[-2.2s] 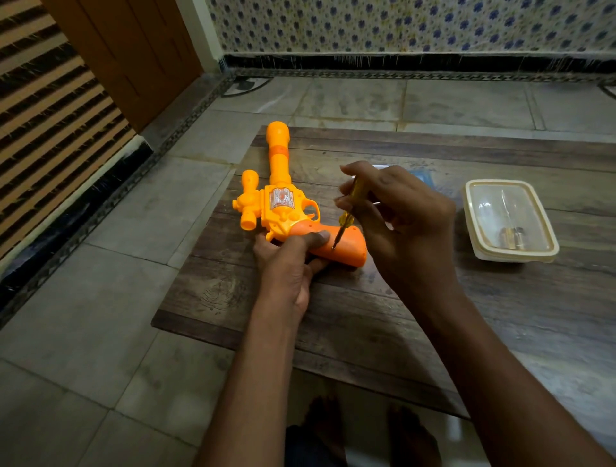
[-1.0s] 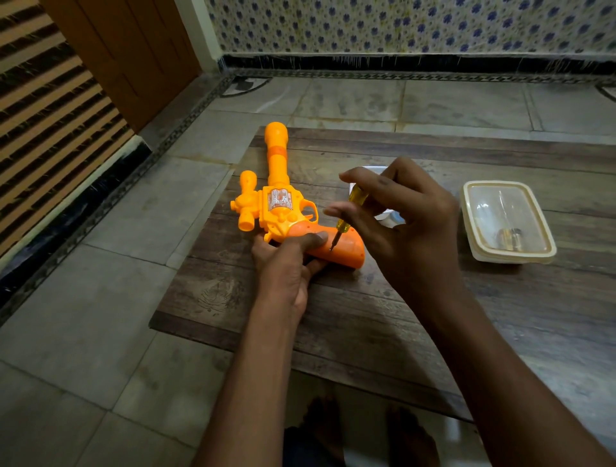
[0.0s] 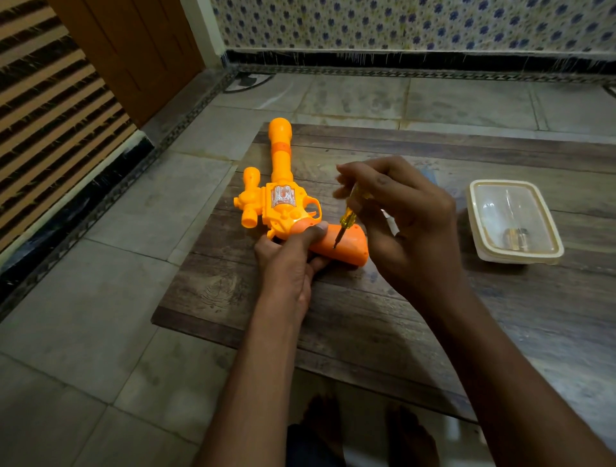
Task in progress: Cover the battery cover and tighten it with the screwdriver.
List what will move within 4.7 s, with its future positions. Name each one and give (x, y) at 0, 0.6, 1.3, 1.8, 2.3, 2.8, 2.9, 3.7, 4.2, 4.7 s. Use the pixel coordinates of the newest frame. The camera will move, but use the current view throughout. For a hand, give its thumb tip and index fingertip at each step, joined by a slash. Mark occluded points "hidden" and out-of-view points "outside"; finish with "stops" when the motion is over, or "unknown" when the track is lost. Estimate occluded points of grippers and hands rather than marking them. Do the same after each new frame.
right hand: (356, 197)/(346, 168) (338, 198)/(346, 167) (354, 201)/(345, 171) (347, 204)/(341, 179) (344, 202)/(343, 172) (342, 201)/(347, 175) (337, 203)/(348, 176) (350, 195)/(351, 176) (335, 198)/(352, 190) (346, 196)/(354, 164)

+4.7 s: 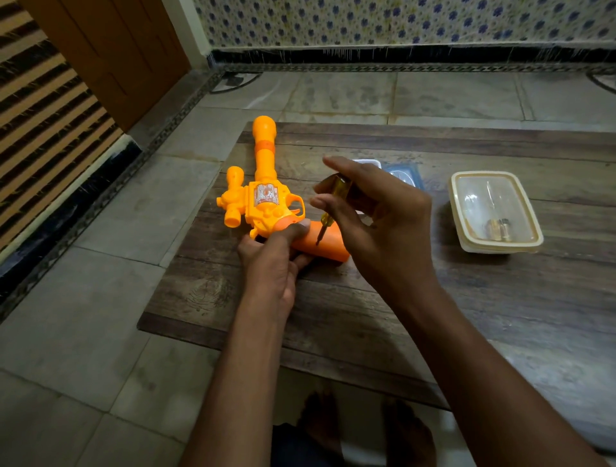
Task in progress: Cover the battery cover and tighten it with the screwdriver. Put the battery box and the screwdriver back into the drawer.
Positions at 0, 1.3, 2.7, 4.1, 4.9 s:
orange toy gun: (267, 196) (259, 201) (247, 211) (253, 208) (253, 208)
yellow screwdriver: (331, 208) (342, 198) hidden (316, 181) (316, 181)
small white plastic container: (369, 167) (369, 167) (369, 167) (368, 190) (354, 203)
left hand: (308, 224)/(281, 211) (287, 217)/(257, 212) (270, 223)/(247, 237) (355, 221)/(353, 207) (345, 227)/(346, 216)
right hand: (324, 193)/(331, 161) (354, 192)/(351, 166) (309, 194)/(301, 195) (389, 228)/(386, 228) (400, 208)/(408, 202)

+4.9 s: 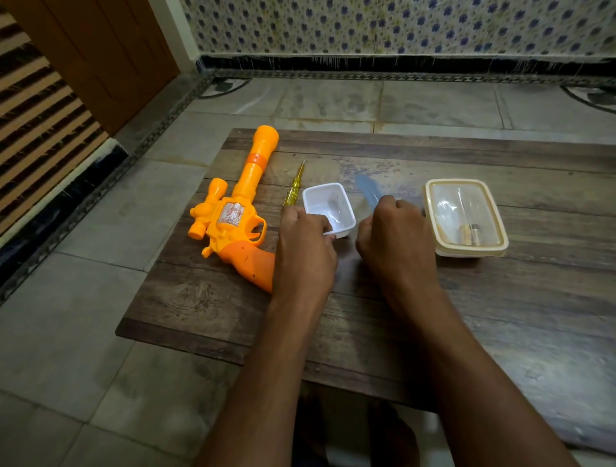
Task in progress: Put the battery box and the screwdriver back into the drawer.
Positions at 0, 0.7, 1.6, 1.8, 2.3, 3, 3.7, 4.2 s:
small white plastic container: (329, 209) (329, 205) (338, 209) (345, 212) (347, 210) (371, 218) (363, 231) (381, 228)
translucent blue lid: (369, 192) (357, 193) (340, 201) (344, 207) (347, 204) (368, 216) (358, 229) (374, 228)
left hand: (323, 232)/(325, 222) (320, 217)/(314, 200) (339, 213)/(328, 207) (341, 213)/(330, 209) (341, 210)/(329, 206) (349, 198)/(344, 215) (328, 180)/(340, 213) (325, 173)/(333, 205)
right hand: (375, 214)/(383, 208) (368, 192)/(384, 180) (355, 201)/(366, 190) (356, 201)/(368, 190) (358, 198)/(361, 212) (387, 171)/(381, 211) (371, 174)/(374, 220) (392, 185)/(397, 225)

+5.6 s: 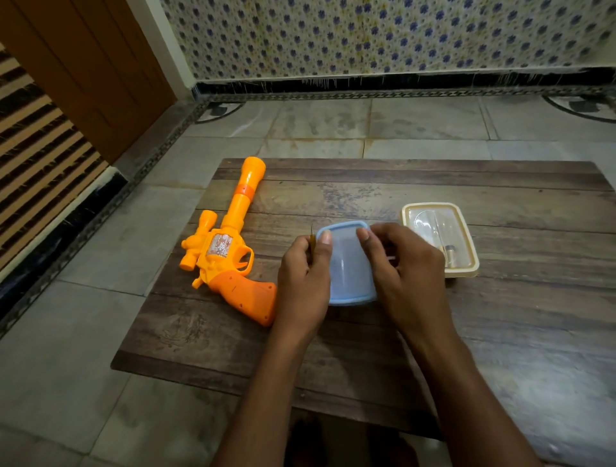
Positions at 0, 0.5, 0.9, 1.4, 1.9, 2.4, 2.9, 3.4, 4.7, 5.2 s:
yellow screwdriver: (312, 245) (319, 244) (324, 239) (316, 209) outside hidden hidden hidden hidden hidden
small white plastic container: (347, 265) (355, 262) (358, 258) (347, 229) (320, 12) hidden hidden hidden hidden hidden
translucent blue lid: (347, 262) (355, 259) (358, 255) (347, 226) (320, 7) hidden hidden hidden hidden hidden
cream battery box with clear lid: (441, 238) (441, 235) (432, 238) (411, 224) outside hidden hidden hidden hidden hidden
left hand: (327, 227)/(330, 250) (333, 228)/(330, 265) (338, 224)/(333, 261) (328, 192)/(325, 223) outside unknown
right hand: (364, 228)/(365, 231) (452, 235)/(478, 244) (449, 233)/(466, 246) (440, 212)/(444, 218) outside unknown

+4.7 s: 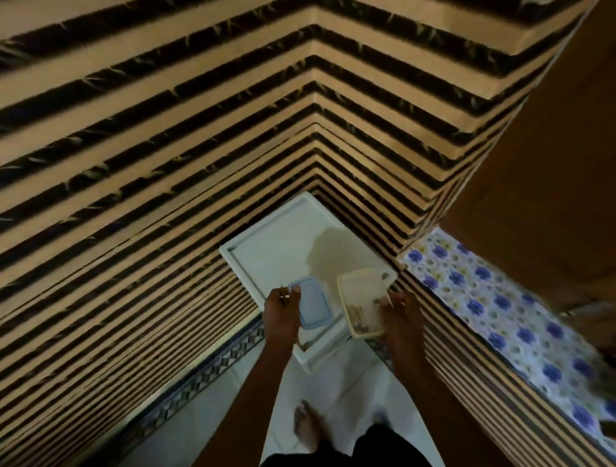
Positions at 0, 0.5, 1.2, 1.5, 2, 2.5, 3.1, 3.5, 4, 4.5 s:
yellow screwdriver: (284, 296) (287, 275) (274, 276) (298, 292) (291, 282) stops
small white plastic container: (312, 304) (314, 276) stops
translucent blue lid: (312, 302) (313, 274) stops
cream battery box with clear lid: (365, 302) (343, 252) stops
ribbed drawer flap with orange handle: (329, 347) (329, 347) (329, 347) (329, 347) (329, 347) (329, 347) (340, 336) (375, 350) (367, 335) (356, 329)
left hand: (297, 287)/(295, 301) (297, 264)/(295, 274) (277, 281)/(284, 287) (286, 280)/(282, 284) (293, 293)/(281, 291) (310, 334)/(289, 310) (312, 332)/(292, 310) (315, 334)/(294, 313) (314, 335)/(299, 316) (310, 331)/(296, 312)
right hand: (382, 306)/(385, 304) (355, 245)/(358, 245) (355, 247)/(359, 247) (368, 260)/(373, 256) (378, 278)/(382, 279) (362, 353)/(359, 339) (358, 362)/(347, 337) (412, 404)/(403, 388) (382, 354)/(373, 354) (361, 337)/(360, 335)

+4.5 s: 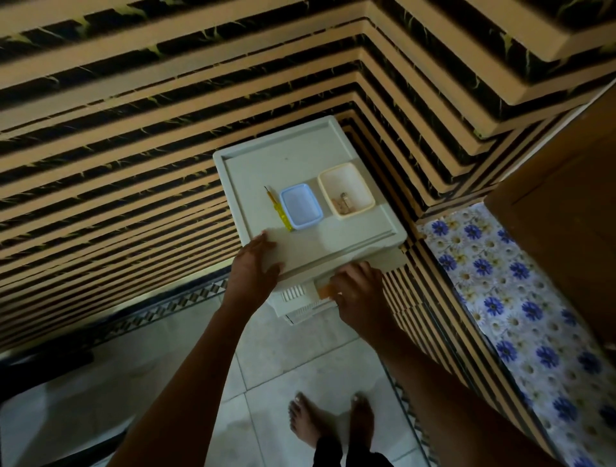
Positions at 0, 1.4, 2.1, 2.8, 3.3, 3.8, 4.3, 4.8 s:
yellow screwdriver: (279, 210) (279, 210) (279, 210) (279, 210) (279, 210) (279, 210) (282, 201) (337, 337)
small white plastic container: (301, 207) (356, 298) (331, 298) hidden hidden hidden hidden hidden
translucent blue lid: (301, 205) (356, 297) (331, 298) hidden hidden hidden hidden hidden
cream battery box with clear lid: (346, 190) (405, 281) (364, 291) hidden hidden hidden hidden hidden
left hand: (281, 266)/(272, 242) (347, 316)/(344, 319) (331, 309)/(323, 312) (307, 355)/(294, 344) (326, 309)/(321, 306) (317, 259)/(318, 264) (284, 221)/(280, 213) (346, 349)/(339, 338)
right hand: (339, 292)/(337, 288) (430, 294)/(431, 296) (376, 295)/(379, 298) (356, 272)/(371, 271) (370, 292)/(375, 289) (365, 244)/(367, 237) (353, 243)/(351, 237) (352, 251)/(349, 239)

